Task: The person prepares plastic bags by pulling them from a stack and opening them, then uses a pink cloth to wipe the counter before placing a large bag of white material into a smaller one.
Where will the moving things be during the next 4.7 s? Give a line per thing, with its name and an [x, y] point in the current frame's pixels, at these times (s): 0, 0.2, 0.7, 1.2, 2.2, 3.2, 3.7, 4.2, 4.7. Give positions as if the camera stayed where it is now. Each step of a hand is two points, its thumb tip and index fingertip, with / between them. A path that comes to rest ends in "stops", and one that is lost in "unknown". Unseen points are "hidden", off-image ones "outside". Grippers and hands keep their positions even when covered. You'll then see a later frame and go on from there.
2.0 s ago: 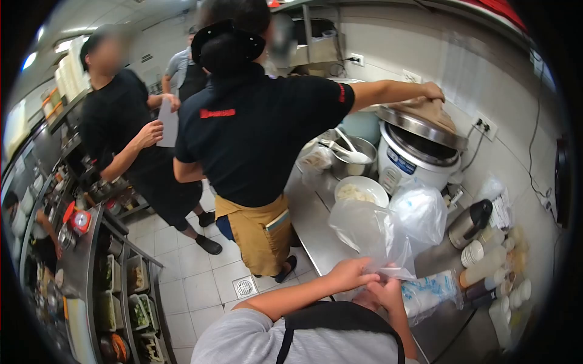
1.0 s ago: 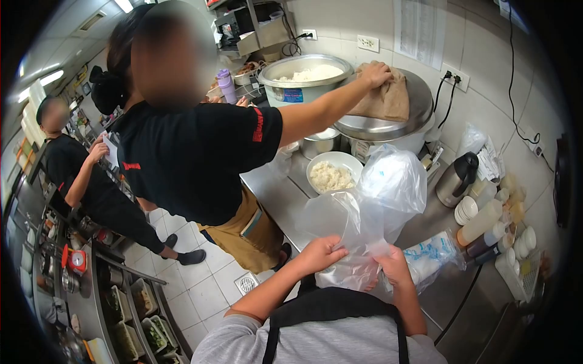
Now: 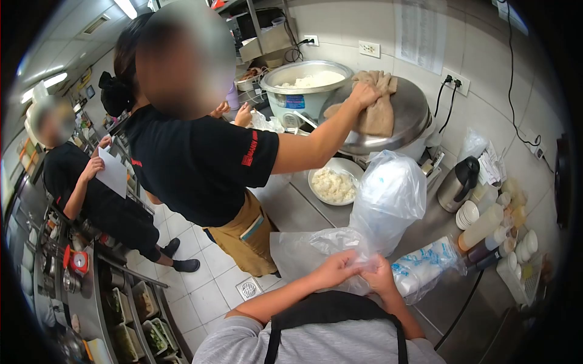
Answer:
clear plastic bag: [321, 255] [341, 254] [336, 236] [340, 272] [382, 183] [370, 216] [372, 217] [370, 217] [381, 209]
tall container covered in layered plastic bags: [387, 200] [387, 200] [387, 200] [387, 200] [387, 200] [387, 200] [387, 200] [387, 200] [378, 212]
left hand: [361, 268]/[363, 258] [340, 237]/[337, 239] [320, 210]/[318, 209] [347, 260]/[343, 258] [366, 194]/[373, 202] [353, 219]/[355, 219] [341, 202]/[345, 208] [347, 218]/[347, 224] [350, 224]/[348, 229]
right hand: [357, 270]/[361, 258] [369, 261]/[375, 251] [353, 270]/[357, 256] [437, 249]/[422, 245] [404, 217]/[396, 222] [370, 171]/[380, 160] [367, 197]/[385, 187] [381, 209]/[389, 182] [377, 245]/[388, 228]

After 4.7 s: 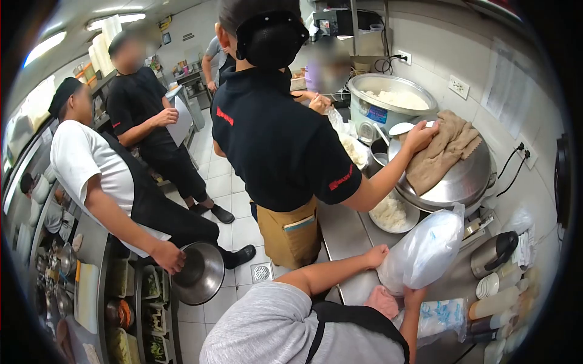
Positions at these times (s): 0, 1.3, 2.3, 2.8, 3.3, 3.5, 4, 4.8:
clear plastic bag: [424, 250] [427, 240] [437, 247] [452, 261] stops
tall container covered in layered plastic bags: [421, 253] [425, 242] [434, 250] [450, 262] stops
blue-printed pack of plastic bags: [437, 318] [437, 318] [442, 327] [439, 323] [435, 322] [435, 321] [435, 323] [441, 343]
left hand: [390, 254]/[386, 257] [380, 301]/[388, 293] [403, 273]/[410, 249] [392, 293]/[406, 280] [354, 291]/[368, 276] [350, 284]/[363, 270] [358, 277]/[365, 262] [363, 270]/[367, 257]
right hand: [407, 283]/[422, 271] [386, 325]/[391, 326] [412, 336]/[422, 332] [417, 336]/[421, 333] [420, 335]/[424, 333] [419, 331]/[429, 329] [416, 336]/[421, 334] [416, 359]/[419, 357]

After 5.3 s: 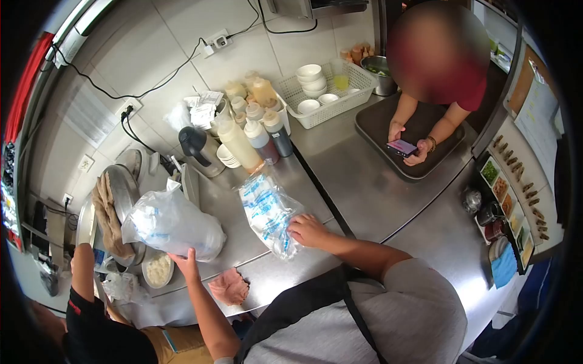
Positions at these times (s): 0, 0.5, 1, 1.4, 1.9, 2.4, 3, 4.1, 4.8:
clear plastic bag: [173, 226] [173, 221] [185, 210] [203, 212] [190, 214] stops
clear plastic bag: hidden hidden hidden [269, 241] [218, 261] [222, 267] [215, 266] [208, 265] [227, 283]
tall container covered in layered plastic bags: [176, 227] [176, 222] [188, 211] [208, 214] [189, 224] stops
blue-printed pack of plastic bags: [270, 212] [270, 215] [263, 216] [238, 237] stops
left hand: [193, 249]/[169, 244] [195, 246]/[187, 247] [219, 239]/[220, 238] [236, 252]/[221, 245] [217, 260]/[230, 252] [219, 265]/[227, 254] [197, 284]/[202, 263] [249, 271]/[245, 272] [207, 297]/[211, 300]
right hand: [293, 234]/[291, 230] [293, 234]/[288, 232] [282, 215]/[277, 216] [261, 209]/[255, 205] [255, 235]/[236, 228] [246, 258]/[242, 254] [238, 295]/[236, 277] [248, 273]/[254, 269] [271, 255]/[265, 243]

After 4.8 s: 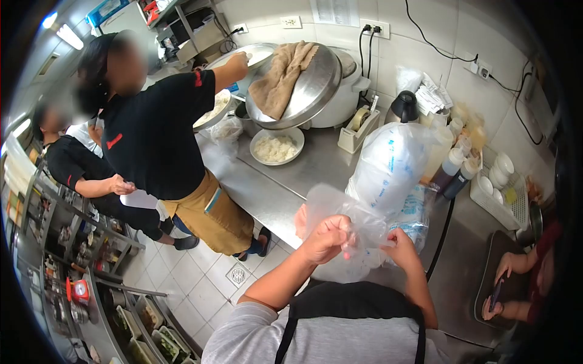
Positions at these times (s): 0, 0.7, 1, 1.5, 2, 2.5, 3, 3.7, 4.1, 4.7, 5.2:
clear plastic bag: [346, 232] [345, 227] [346, 223] [416, 192] [381, 167] [380, 168] [375, 180] [377, 169] [374, 173] [364, 176] [375, 170]
tall container covered in layered plastic bags: [390, 169] [390, 169] [390, 169] [390, 169] [390, 169] [390, 169] [376, 183] [371, 181] [371, 181] [360, 184] [374, 178]
left hand: [349, 233]/[344, 238] [348, 222]/[345, 227] [358, 257]/[362, 227] [355, 172]/[359, 189] [358, 169]/[361, 174] [351, 184]/[355, 182] [346, 196]/[348, 195] [351, 194]/[348, 193] [335, 184]/[340, 184] [332, 156]/[345, 161] [344, 192]/[345, 194]
right hand: [382, 248]/[389, 236] [359, 272]/[368, 249] [360, 263]/[362, 257] [454, 144]/[436, 143] [408, 161]/[401, 161] [398, 177]/[391, 177] [390, 196]/[385, 193] [391, 127]/[403, 112] [377, 140]/[379, 133] [364, 154]/[373, 154] [382, 129]/[383, 112]

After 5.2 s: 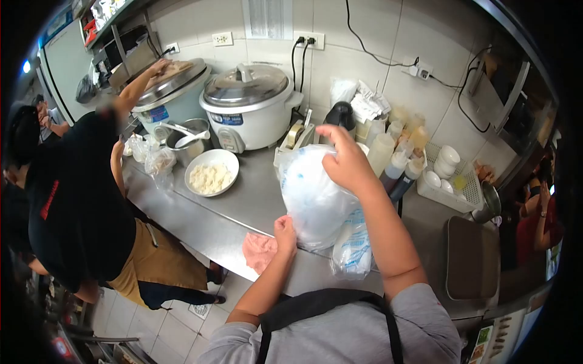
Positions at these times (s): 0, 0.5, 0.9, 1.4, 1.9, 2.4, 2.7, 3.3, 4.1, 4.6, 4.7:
clear plastic bag: [317, 196] [317, 205] [302, 205] [312, 194] stops
tall container covered in layered plastic bags: [317, 200] [318, 210] [303, 208] [311, 198] stops
left hand: [288, 215]/[288, 216] [274, 200]/[286, 205] [274, 197]/[280, 201] [279, 209]/[274, 205] [243, 249]/[242, 246] [279, 245]/[278, 244] [303, 268]/[300, 264] [314, 290]/[311, 281] [304, 290]/[300, 281] [296, 305]/[293, 294] [300, 306]/[298, 295]
right hand: [321, 154]/[321, 136] [303, 170]/[321, 173] [306, 179]/[324, 182] [373, 202]/[372, 193] [402, 257]/[390, 257] [434, 261]/[429, 255] [428, 256]/[423, 251] [421, 253]/[419, 250] stops

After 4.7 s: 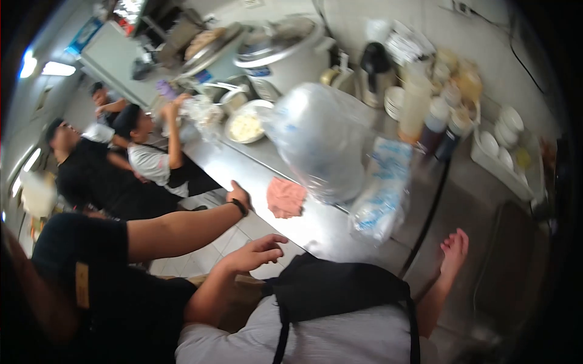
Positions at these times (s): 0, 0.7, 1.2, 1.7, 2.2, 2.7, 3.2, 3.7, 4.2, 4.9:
clear plastic bag: hidden hidden hidden hidden [438, 241] [415, 229] [372, 167] [380, 175] [376, 180] [390, 191]
blue-printed pack of plastic bags: [383, 189] [383, 189] [384, 188] [398, 185] [386, 175] [395, 172] stops
left hand: [281, 254]/[287, 243] [337, 241]/[341, 228] [350, 254]/[357, 229] [372, 227]/[376, 215] [379, 211]/[378, 196] [404, 248]/[415, 201] [350, 155]/[374, 161] [354, 166]/[378, 172] [352, 166]/[372, 176] [348, 168]/[355, 170]
right hand: [459, 235]/[458, 230] [371, 236]/[374, 228] [371, 234]/[372, 231] [365, 241]/[370, 240] [491, 251]/[482, 250] [435, 209]/[436, 210] [388, 233]/[403, 200] [412, 213]/[423, 195] [419, 207]/[427, 200] [426, 217]/[423, 212]

